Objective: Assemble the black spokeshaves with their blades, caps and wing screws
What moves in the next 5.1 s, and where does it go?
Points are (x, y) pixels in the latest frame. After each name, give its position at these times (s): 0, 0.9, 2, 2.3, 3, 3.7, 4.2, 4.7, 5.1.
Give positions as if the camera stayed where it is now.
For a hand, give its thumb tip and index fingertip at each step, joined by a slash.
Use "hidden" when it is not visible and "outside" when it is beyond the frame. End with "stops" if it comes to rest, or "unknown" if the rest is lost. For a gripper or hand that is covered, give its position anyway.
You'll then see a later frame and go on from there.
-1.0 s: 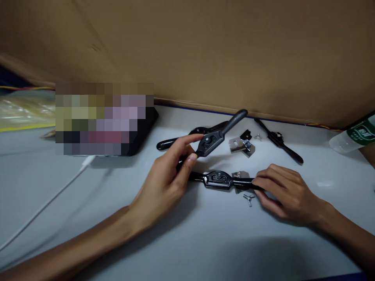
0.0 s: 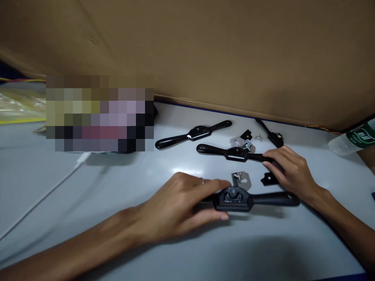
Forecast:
black spokeshave body: (234, 200) (226, 181) (237, 210) stops
black blade cap: (269, 179) (269, 179) (241, 203) (239, 205) (238, 205) (242, 205) stops
slotted steel blade: (241, 180) (241, 180) (241, 180) (241, 180) (241, 180) (241, 180) (241, 180) (252, 186) (250, 182)
silver wing screw: (238, 177) (238, 177) (238, 177) (238, 177) (238, 177) (230, 168) (247, 165) stops
left hand: (227, 212)/(230, 189) (220, 190)/(217, 175) (230, 218)/(232, 199) (230, 217)/(233, 198) (230, 217)/(233, 198) (228, 218)/(229, 205) (231, 217)/(232, 198) stops
right hand: (266, 162)/(263, 159) (278, 154)/(276, 157) (251, 196)/(254, 206) (247, 204)/(246, 214) (244, 203)/(244, 207) (235, 198)/(226, 172) (252, 182)/(244, 175) (266, 176)/(263, 186) (262, 173)/(263, 185)

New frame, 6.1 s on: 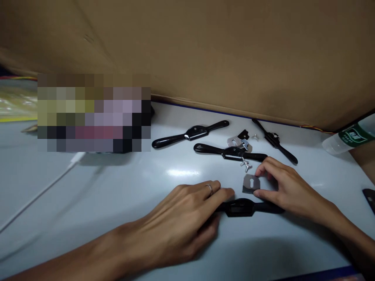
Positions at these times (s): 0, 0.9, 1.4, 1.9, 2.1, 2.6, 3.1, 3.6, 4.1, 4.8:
slotted steel blade: (251, 183) (254, 177) (247, 183) (245, 186) (244, 190) (243, 190) (241, 195) stops
left hand: (212, 211)/(233, 200) (215, 204)/(228, 199) (219, 205)/(227, 204) (218, 206)/(225, 208) (218, 206)/(225, 207) (218, 206)/(226, 208) (217, 205)/(228, 205) (218, 206)/(227, 203) (217, 205)/(224, 207) (218, 205)/(224, 207)
right hand: (258, 189)/(259, 181) (258, 178)/(255, 176) (251, 179)/(249, 183) (248, 181)/(246, 186) (246, 184)/(245, 190) (247, 182)/(244, 191) (246, 190)/(240, 198) (248, 191)/(244, 200) (250, 193)/(248, 203) (246, 174)/(248, 169)

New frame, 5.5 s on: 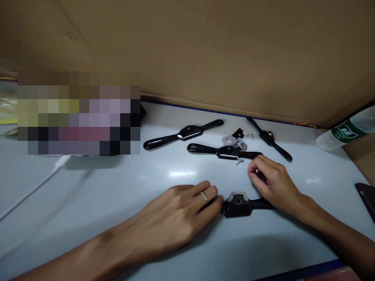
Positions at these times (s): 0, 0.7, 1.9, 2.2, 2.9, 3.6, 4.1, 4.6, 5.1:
silver wing screw: (248, 172) (256, 173) (253, 172) (249, 184) (241, 194) (237, 197) hidden hidden hidden
right hand: (252, 171)/(249, 175) (257, 175)/(259, 174) (254, 175)/(250, 174) (250, 182)/(249, 187) (244, 187)/(247, 195) (240, 195)/(241, 202) (239, 197)/(236, 204) (240, 199)/(236, 205) (242, 199)/(235, 208)

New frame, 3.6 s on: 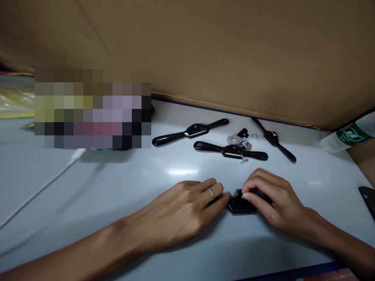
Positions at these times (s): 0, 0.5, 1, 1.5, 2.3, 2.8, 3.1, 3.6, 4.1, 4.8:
right hand: (245, 193)/(246, 200) (244, 195)/(241, 201) (244, 197)/(240, 202) (247, 197)/(240, 205) (248, 196)/(252, 211) (249, 195)/(251, 206) (249, 197)/(238, 199) (245, 198)/(245, 207) (247, 196)/(254, 210) (247, 196)/(243, 199)

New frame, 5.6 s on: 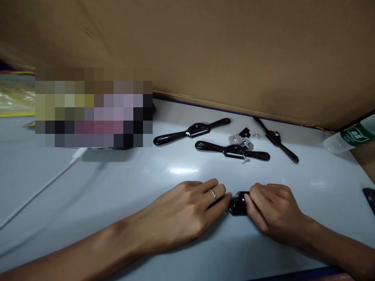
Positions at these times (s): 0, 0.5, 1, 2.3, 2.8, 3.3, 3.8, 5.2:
black spokeshave body: (243, 205) (243, 204) (243, 204) (242, 204) (242, 204) (242, 205) (240, 197) (241, 195)
black blade cap: (241, 201) (241, 201) (241, 201) (241, 201) (241, 201) (241, 201) (240, 194) (241, 192)
slotted steel blade: (240, 194) (240, 194) (240, 194) (240, 194) (240, 194) (240, 194) (240, 188) (240, 185)
silver wing screw: (244, 198) (245, 200) (241, 199) (245, 199) (246, 199) (243, 201) (243, 192) (242, 190)
left hand: (222, 202)/(229, 200) (221, 203)/(229, 200) (220, 202)/(229, 200) (221, 202)/(229, 199) (223, 204)/(230, 199) (223, 203)/(230, 198) (220, 197)/(232, 186) (215, 195)/(226, 194)
right hand: (249, 195)/(254, 212) (248, 196)/(249, 203) (246, 199)/(243, 207) (248, 199)/(258, 215) (246, 199)/(251, 204) (247, 199)/(257, 213) (259, 179)/(262, 192) (257, 188)/(250, 194)

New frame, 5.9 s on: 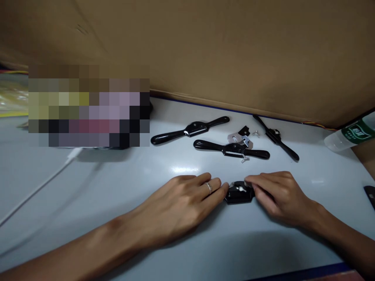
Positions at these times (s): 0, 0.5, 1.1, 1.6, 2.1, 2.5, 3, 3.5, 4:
left hand: (216, 194)/(226, 192) (215, 194)/(226, 190) (214, 193)/(233, 180) (209, 195)/(235, 182) (217, 196)/(233, 185) stops
right hand: (256, 186)/(246, 185) (255, 187)/(244, 185) (254, 186)/(243, 183) (255, 187)/(241, 182) (255, 187)/(243, 184) (257, 188)/(249, 191) (257, 191)/(254, 198) (258, 195)/(248, 203) (255, 197)/(240, 199)

